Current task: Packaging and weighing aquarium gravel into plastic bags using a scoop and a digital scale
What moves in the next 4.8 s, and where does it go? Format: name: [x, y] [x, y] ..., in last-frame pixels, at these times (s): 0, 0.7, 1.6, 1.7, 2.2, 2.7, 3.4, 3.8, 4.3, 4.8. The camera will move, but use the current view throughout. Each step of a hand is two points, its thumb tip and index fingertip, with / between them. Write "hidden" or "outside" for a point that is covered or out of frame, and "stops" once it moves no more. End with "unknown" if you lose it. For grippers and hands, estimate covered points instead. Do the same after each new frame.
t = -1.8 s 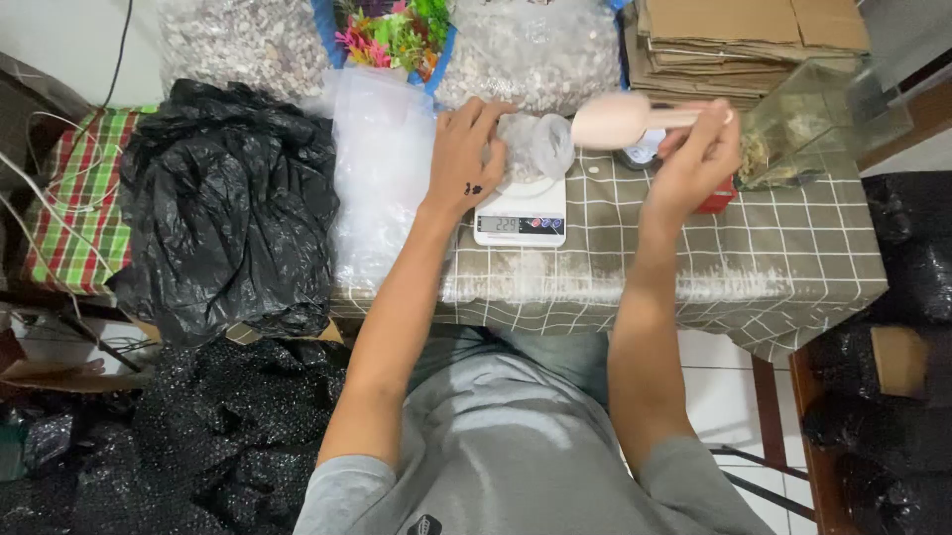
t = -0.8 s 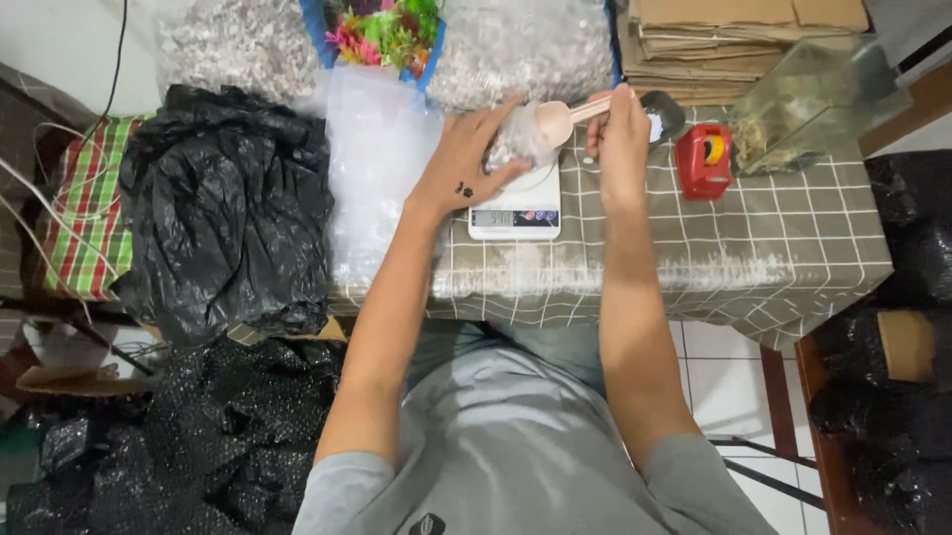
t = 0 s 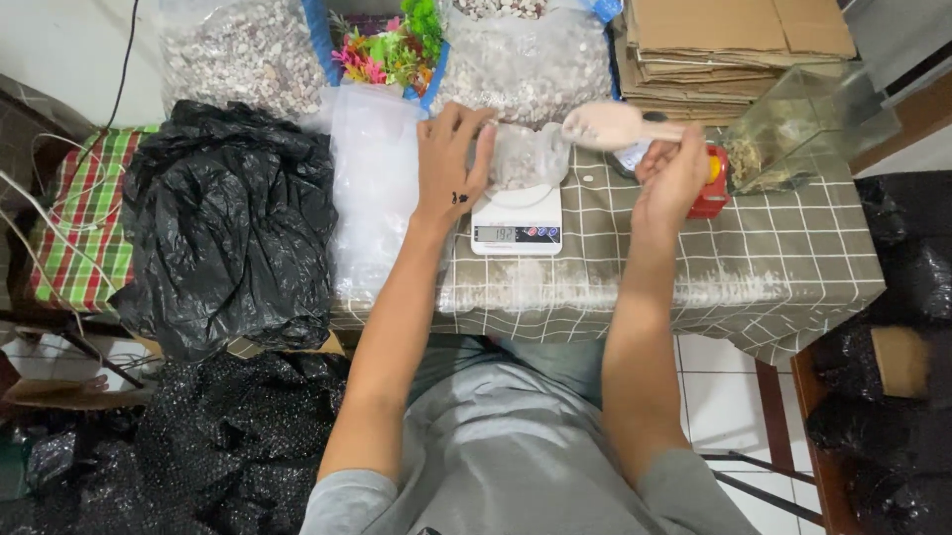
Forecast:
pink plastic scoop: [620, 128] [622, 90] [563, 147] [562, 147] [574, 145] [608, 95] [602, 126] [575, 149] [562, 147] [600, 151]
left hand: [489, 127]/[499, 117] [481, 124]/[491, 112] [539, 189]/[532, 120] [534, 184]/[530, 118] [550, 193]/[559, 150] [495, 131]/[507, 112] [485, 131]/[504, 117] [506, 185]/[527, 138] [534, 196]/[528, 129] [467, 119]/[471, 102]
right hand: [697, 125]/[666, 127] [697, 96]/[673, 83] [612, 118]/[585, 128] [618, 112]/[587, 128] [629, 123]/[600, 133] [688, 88]/[657, 86] [690, 109]/[652, 108] [635, 125]/[608, 134] [617, 123]/[586, 133] [669, 140]/[642, 146]

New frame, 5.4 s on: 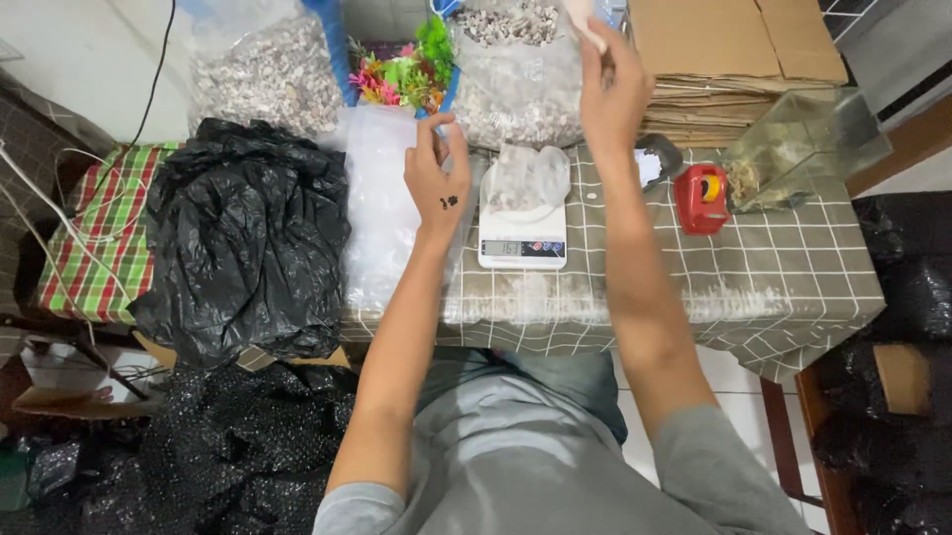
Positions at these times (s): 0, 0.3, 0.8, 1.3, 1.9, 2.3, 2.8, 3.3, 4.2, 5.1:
pink plastic scoop: [582, 18] [613, 69] [611, 94] [623, 106] [591, 156] [578, 160] [592, 151] [613, 135] [629, 149] [638, 141]
small clear bag of gravel: [525, 178] [525, 178] [525, 178] [525, 178] [532, 182] [532, 184] [539, 181] [539, 180] [534, 183] [546, 184]
left hand: [456, 128]/[458, 124] [473, 139]/[472, 141] [454, 158]/[440, 146] [513, 175]/[512, 148] [536, 204]/[537, 142] [539, 205]/[538, 149] [549, 209]/[546, 141] [519, 172]/[525, 171] [494, 149]/[509, 138] [549, 199]/[556, 146]
right hand: [586, 46]/[589, 22] [662, 85]/[650, 75] [689, 86]/[656, 84] [703, 93]/[667, 87] [631, 122]/[615, 138] [619, 120]/[600, 135] [646, 121]/[623, 129] [684, 118]/[659, 124] [712, 121]/[679, 122] [712, 138]/[696, 119]

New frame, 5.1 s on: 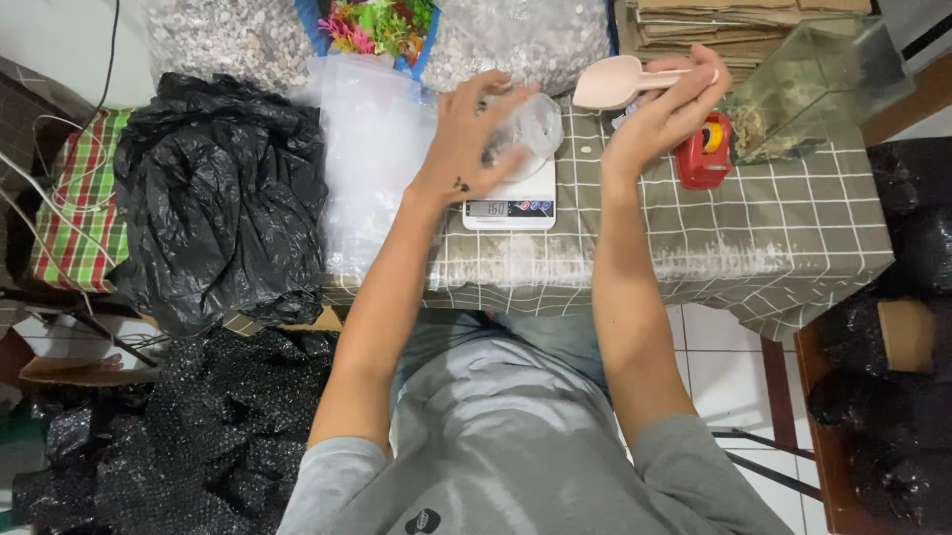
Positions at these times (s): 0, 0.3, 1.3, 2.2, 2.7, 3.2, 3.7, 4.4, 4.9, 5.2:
pink plastic scoop: [626, 80] [621, 84] [628, 76] [635, 60] [560, 5] outside outside outside stops
left hand: [529, 149]/[536, 88] [529, 133]/[523, 117] [451, 51]/[445, 36] [479, 57]/[468, 52] [572, 30]/outside outside outside outside outside outside
right hand: [708, 74]/[692, 52] [703, 71]/[682, 52] [705, 73]/[687, 53] [696, 62]/[696, 42] outside outside outside outside outside [538, 108]/[544, 63]

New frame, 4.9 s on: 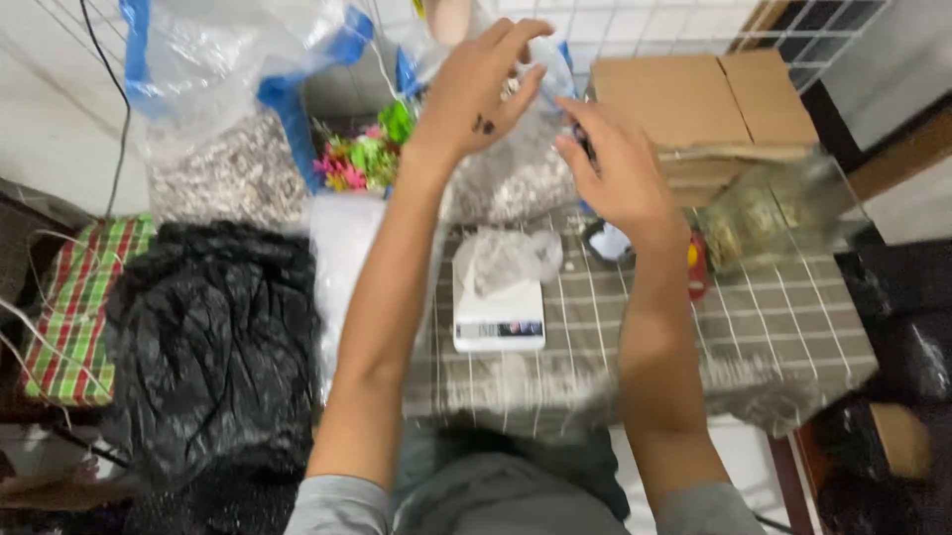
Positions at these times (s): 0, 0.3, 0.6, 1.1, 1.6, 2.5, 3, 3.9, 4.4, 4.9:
small clear bag of gravel: [510, 260] [512, 252] [501, 262] [514, 237] [485, 223] [495, 250] [494, 255] [503, 249] [495, 245] [502, 229]
left hand: [545, 65]/[551, 32] [528, 133]/[529, 113] [512, 238]/[507, 202] [496, 240]/[511, 243] [469, 235]/[473, 230] [456, 231]/[460, 225] [458, 234]/[449, 226] [450, 230]/[453, 210] [440, 211]/[457, 196] [446, 232]/[433, 207]
right hand: [561, 137]/[555, 99] [525, 252]/[528, 205] [515, 237]/[522, 236] [548, 200]/[534, 192] [510, 207]/[507, 223] [503, 222]/[507, 236] [490, 243]/[494, 247] [502, 220]/[539, 248] [500, 223]/[530, 254] [542, 195]/[550, 228]

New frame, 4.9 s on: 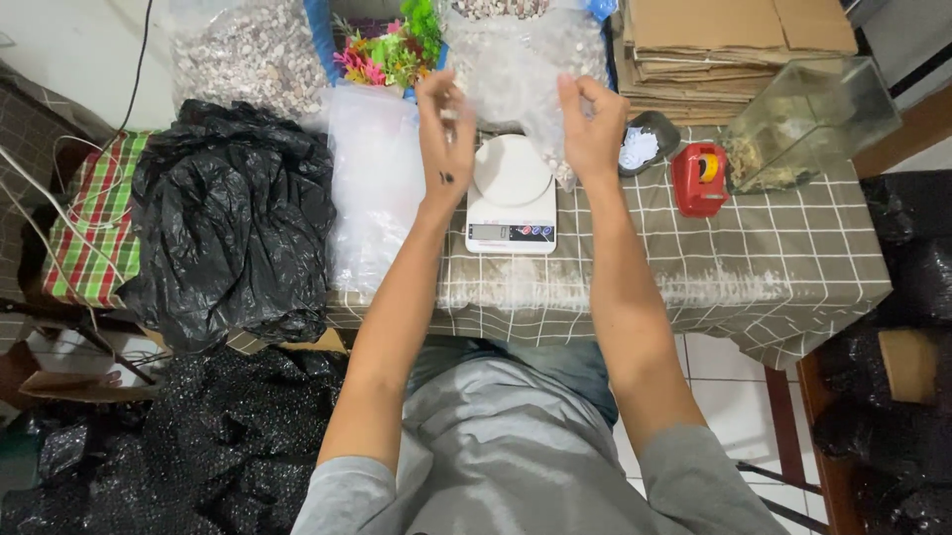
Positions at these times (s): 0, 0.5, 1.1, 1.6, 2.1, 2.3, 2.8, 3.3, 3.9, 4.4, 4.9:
small clear bag of gravel: [522, 119] [518, 120] [527, 130] [521, 110] [517, 149] [515, 145] [517, 134] [518, 145] [514, 138] [515, 110] [527, 102]
left hand: [467, 102]/[455, 74] [444, 94]/[456, 93] [482, 114]/[474, 77] [435, 106]/[446, 92] [460, 99]/[471, 114] [457, 94]/[456, 87] [453, 102]/[462, 87] [457, 105]/[475, 105] [431, 86]/[439, 89] [443, 93]/[445, 76] [432, 98]/[414, 52]
right hand: [566, 74]/[572, 114] [555, 86]/[553, 123] [574, 77]/[584, 125] [577, 71]/[592, 117] [534, 101]/[567, 134] [537, 100]/[559, 132] [548, 94]/[574, 130] [545, 96]/[566, 130] [541, 101]/[562, 133] [547, 90]/[546, 104] [566, 77]/[561, 89]

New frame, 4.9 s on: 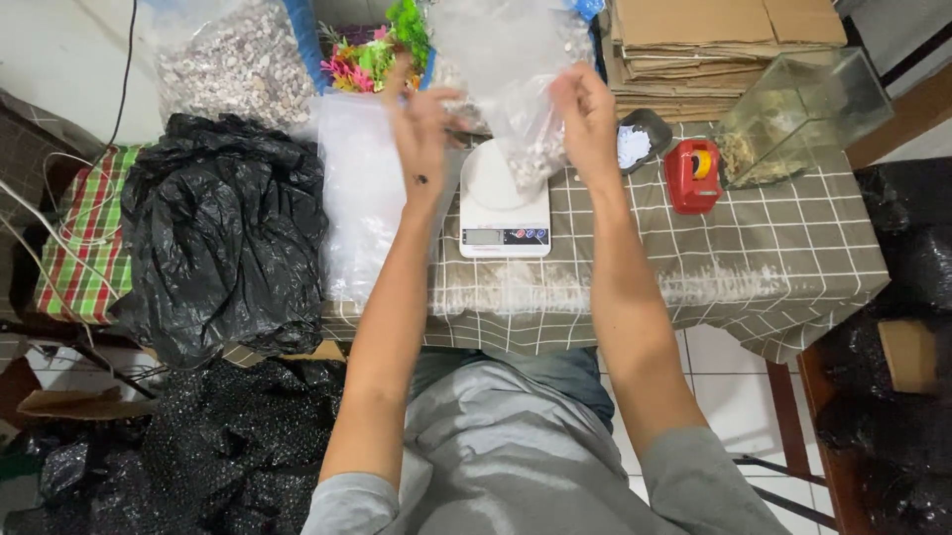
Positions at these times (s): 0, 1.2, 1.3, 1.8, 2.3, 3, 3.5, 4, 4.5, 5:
small clear bag of gravel: [519, 104] [501, 103] [500, 101] [509, 117] [518, 118] [498, 104] [473, 93] [479, 94] [493, 103] [499, 106]
left hand: [423, 104]/[403, 58] [464, 108]/[479, 88] [464, 107]/[485, 94] [464, 110]/[474, 91] [479, 151]/[506, 130] [487, 116]/[484, 116] [460, 103]/[442, 142] [469, 107]/[472, 92] [482, 109]/[462, 68] [477, 106]/[454, 63]
right hand: [557, 78]/[553, 90] [528, 102]/[536, 107] [539, 91]/[549, 104] [505, 121]/[499, 116] [542, 113]/[530, 94] [514, 121]/[506, 110] [494, 134]/[512, 82] [501, 130]/[527, 61] [522, 103]/[509, 87] [510, 121]/[509, 105]

